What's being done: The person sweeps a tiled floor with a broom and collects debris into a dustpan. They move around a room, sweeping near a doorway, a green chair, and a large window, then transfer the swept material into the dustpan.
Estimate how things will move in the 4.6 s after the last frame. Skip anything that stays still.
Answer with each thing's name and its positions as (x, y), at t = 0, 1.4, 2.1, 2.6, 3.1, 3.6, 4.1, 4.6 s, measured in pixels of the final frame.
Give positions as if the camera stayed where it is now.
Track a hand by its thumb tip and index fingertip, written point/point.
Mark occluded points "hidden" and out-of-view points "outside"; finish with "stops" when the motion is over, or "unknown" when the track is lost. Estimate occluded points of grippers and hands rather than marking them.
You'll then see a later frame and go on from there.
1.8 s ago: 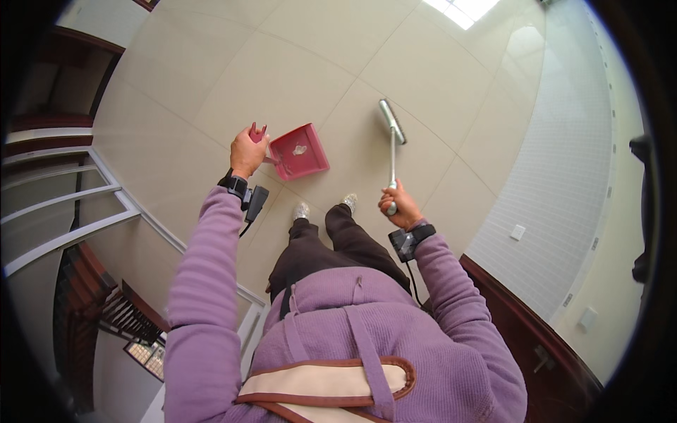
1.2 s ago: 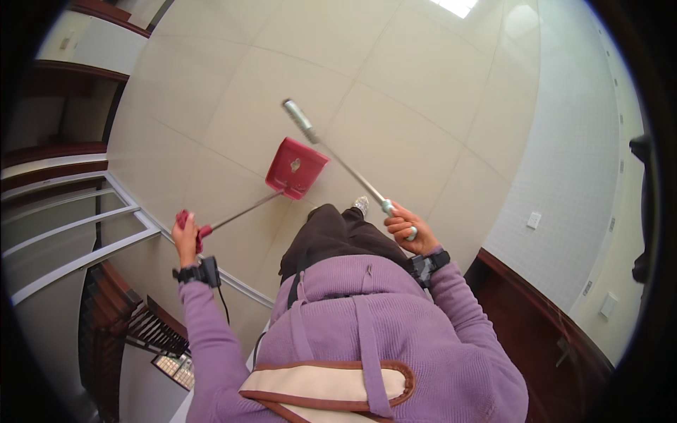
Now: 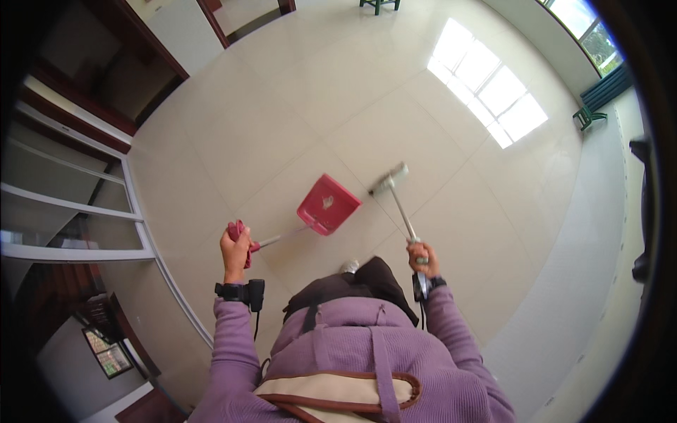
pink long-handled dustpan: (326, 207) (267, 136) (219, 161) (209, 169) (205, 147) (193, 95) (189, 78) (187, 77)
pale green broom with metal handle: (391, 183) (297, 116) (318, 149) (231, 142) (324, 87) (324, 71) (236, 50) (246, 47)
left hand: (247, 228)/(244, 230) (216, 152)/(213, 159) (191, 170)/(188, 170) (198, 173)/(194, 172) (166, 172)/(165, 178) (151, 125)/(151, 130) (163, 92)/(161, 97) (167, 87)/(165, 91)
right hand: (420, 240)/(419, 241) (367, 163)/(368, 161) (330, 188)/(336, 188) (290, 168)/(299, 168) (332, 106)/(338, 105) (318, 86)/(319, 83) (258, 53)/(262, 51) (255, 66)/(253, 67)

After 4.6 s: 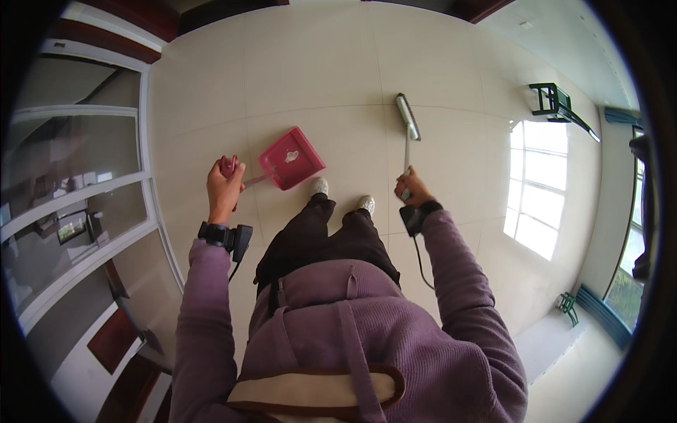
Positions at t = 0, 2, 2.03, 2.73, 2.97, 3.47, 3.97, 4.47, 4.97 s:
pink long-handled dustpan: (290, 160) (266, 172) (266, 171) (286, 162) (299, 152) (315, 135) (266, 115) (200, 104) (165, 109)
pale green broom with metal handle: (408, 124) (285, 156) (287, 152) (305, 142) (388, 109) (479, 135) (441, 97) (295, 15) (183, 43)
left hand: (242, 163)/(236, 165) (249, 130)/(241, 134) (249, 130)/(240, 134) (239, 129)/(234, 132) (230, 133)/(226, 137) (238, 159)/(234, 157) (187, 209)/(184, 207) (160, 158)/(157, 162) (146, 149)/(146, 154)
right hand: (396, 188)/(393, 180) (391, 219)/(384, 216) (392, 221)/(384, 215) (390, 219)/(383, 205) (427, 212)/(426, 193) (474, 159)/(478, 160) (434, 122)/(432, 121) (320, 40)/(318, 39) (214, 70)/(218, 67)

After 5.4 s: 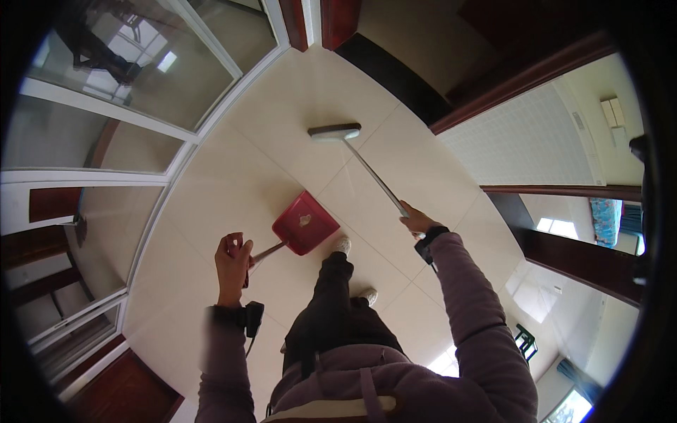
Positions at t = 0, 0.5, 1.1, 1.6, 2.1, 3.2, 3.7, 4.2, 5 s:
pink long-handled dustpan: (304, 224) (322, 247) (325, 236) (319, 226) (337, 248) (354, 277) (355, 270) (351, 251) (399, 270)
pale green broom with metal handle: (340, 134) (392, 223) (422, 141) (406, 148) (413, 249) (462, 317) (459, 256) (423, 211) (511, 260)
left hand: (249, 242)/(243, 239) (259, 261)/(253, 256) (252, 253)/(247, 248) (250, 246)/(247, 240) (260, 253)/(255, 247) (264, 261)/(257, 264) (259, 260)/(251, 263) (246, 263)/(249, 269) (362, 226)/(353, 231)
right hand: (400, 220)/(402, 201) (444, 327)/(448, 310) (449, 235)/(448, 228) (440, 239)/(440, 232) (434, 357)/(436, 347) (451, 374)/(451, 381) (447, 336)/(445, 346) (444, 274)/(440, 279) (484, 317)/(480, 325)

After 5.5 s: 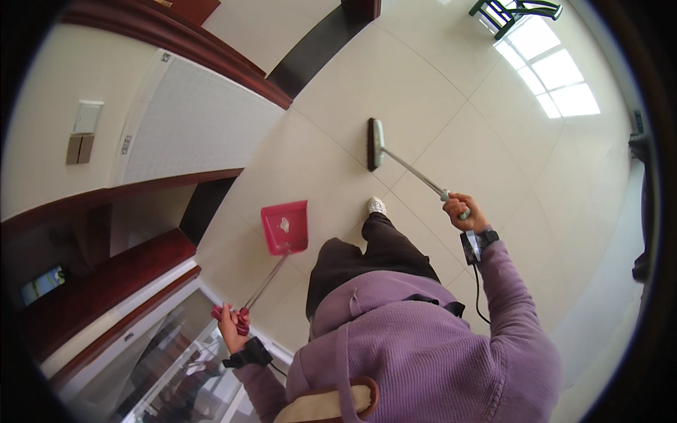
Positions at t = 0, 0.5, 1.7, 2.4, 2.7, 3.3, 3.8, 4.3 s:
pink long-handled dustpan: (285, 229) (288, 175) (349, 80) (377, 72) (379, 76) (377, 76) (374, 72) (373, 72)
pale green broom with metal handle: (379, 147) (288, 110) (366, 45) (453, 42) (466, 47) (434, 72) (402, 30) (355, 59)
left hand: (222, 304)/(228, 305) (195, 231)/(202, 236) (268, 91)/(265, 97) (319, 58)/(315, 64) (313, 62)/(310, 69) (312, 59)/(310, 67) (312, 62)/(309, 71) (310, 85)/(306, 92)
right hand: (449, 192)/(453, 197) (358, 157)/(363, 161) (402, 88)/(405, 96) (487, 121)/(481, 116) (467, 100)/(464, 99) (469, 177)/(468, 170) (404, 75)/(402, 76) (410, 110)/(402, 102)

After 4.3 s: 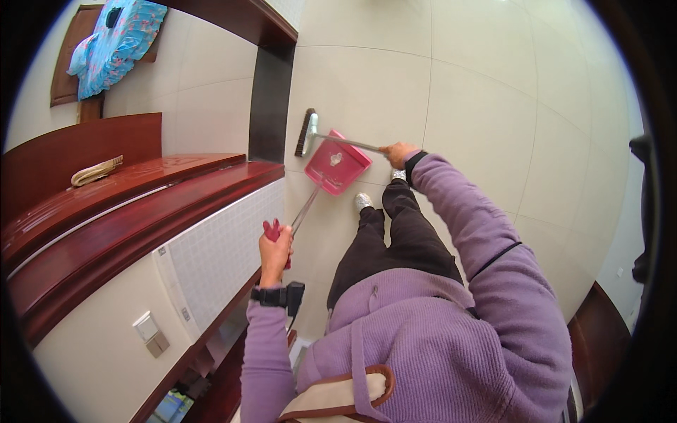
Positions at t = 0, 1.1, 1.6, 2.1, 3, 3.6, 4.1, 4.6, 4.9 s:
pink long-handled dustpan: (335, 165) (365, 169) (358, 168) (342, 184) (312, 212) (308, 217) (326, 216) (317, 238) (305, 251)
pale green broom with metal handle: (310, 133) (459, 121) (367, 157) (411, 146) (363, 181) (350, 208) (359, 194) (471, 145) (402, 169)
left hand: (288, 227)/(289, 232) (325, 178)/(320, 183) (334, 165)/(329, 171) (285, 198)/(283, 201) (267, 220)/(265, 222) (282, 226)/(280, 225) (289, 224)/(286, 223) (258, 278)/(258, 283) (258, 285)/(260, 290)
right hand: (392, 159)/(381, 149) (481, 210)/(480, 198) (425, 232)/(420, 220) (440, 242)/(442, 223) (413, 274)/(413, 254) (381, 263)/(384, 262) (412, 270)/(408, 251) (461, 206)/(467, 191) (407, 236)/(414, 219)

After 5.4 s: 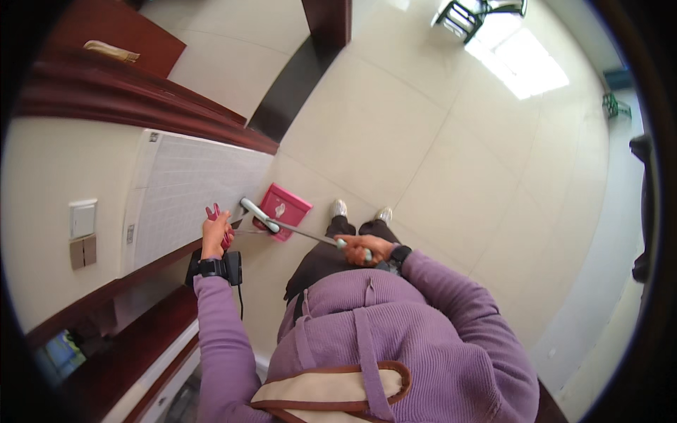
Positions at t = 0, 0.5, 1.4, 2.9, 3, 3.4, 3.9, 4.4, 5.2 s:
pink long-handled dustpan: (282, 211) (254, 223) (329, 131) (301, 83) (300, 82) (302, 87) (343, 73) (394, 31) outside
pale green broom with metal handle: (263, 218) (342, 143) (477, 163) (301, 69) (304, 63) (412, 66) (523, 174) (488, 189) (462, 2)
left hand: (226, 211)/(229, 217) (229, 217)/(230, 227) (259, 154)/(263, 164) (266, 87)/(264, 99) (266, 85)/(265, 98) (276, 72)/(277, 84) (331, 58)/(326, 69) (329, 13)/(325, 20) outside
right hand: (347, 243)/(340, 240) (410, 206)/(417, 213) (481, 149)/(480, 151) (419, 102)/(418, 103) (421, 98)/(422, 98) (485, 132)/(486, 135) (515, 193)/(518, 197) (502, 176)/(501, 173) (499, 44)/(501, 45)

